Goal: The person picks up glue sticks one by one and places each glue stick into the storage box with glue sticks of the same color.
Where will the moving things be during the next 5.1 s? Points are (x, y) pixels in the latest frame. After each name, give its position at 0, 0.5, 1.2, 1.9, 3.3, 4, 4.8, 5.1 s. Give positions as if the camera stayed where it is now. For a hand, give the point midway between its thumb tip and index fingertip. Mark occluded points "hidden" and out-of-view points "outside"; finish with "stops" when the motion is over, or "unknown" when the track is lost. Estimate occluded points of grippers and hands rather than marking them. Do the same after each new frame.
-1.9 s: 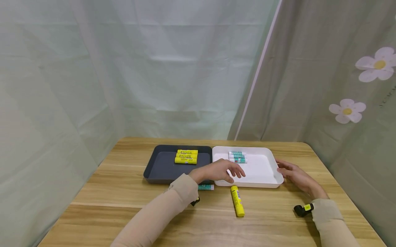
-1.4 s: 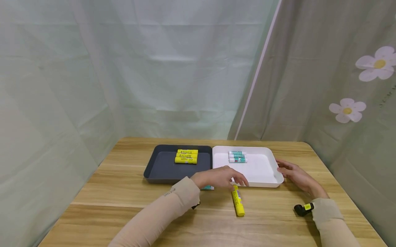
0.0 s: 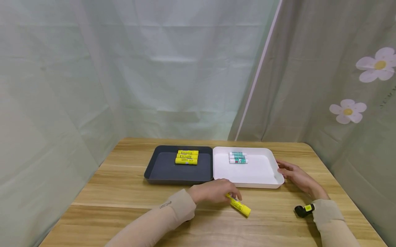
yellow glue stick: (239, 205) (236, 202) (236, 202) (229, 183) (195, 163) (188, 163) (189, 165) (188, 166)
left hand: (229, 202) (228, 202) (228, 202) (220, 184) (186, 162) (179, 162) (179, 165) (179, 166)

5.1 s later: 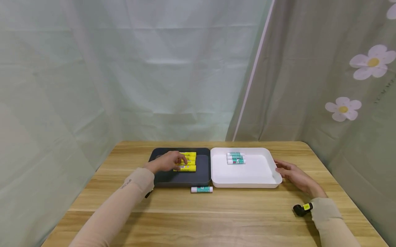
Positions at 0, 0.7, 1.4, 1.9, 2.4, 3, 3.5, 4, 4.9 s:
yellow glue stick: (185, 168) (177, 170) stops
green and white glue stick: (202, 189) (202, 189) (202, 189) (202, 189) (202, 189) (199, 189) (198, 190) (199, 192) (200, 199)
left hand: (177, 168) (178, 168) (186, 169) (188, 177) (190, 184) (193, 191) (193, 194) (194, 195) (195, 201)

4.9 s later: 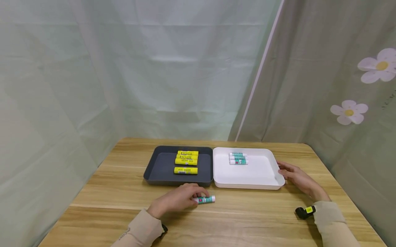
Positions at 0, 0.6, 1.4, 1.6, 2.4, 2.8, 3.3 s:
green and white glue stick: (204, 200) (208, 195) (217, 180) (220, 176) (234, 164) (239, 160) (243, 157)
left hand: (196, 201) (200, 196) (209, 181) (212, 177) (225, 167) (231, 162) (236, 160)

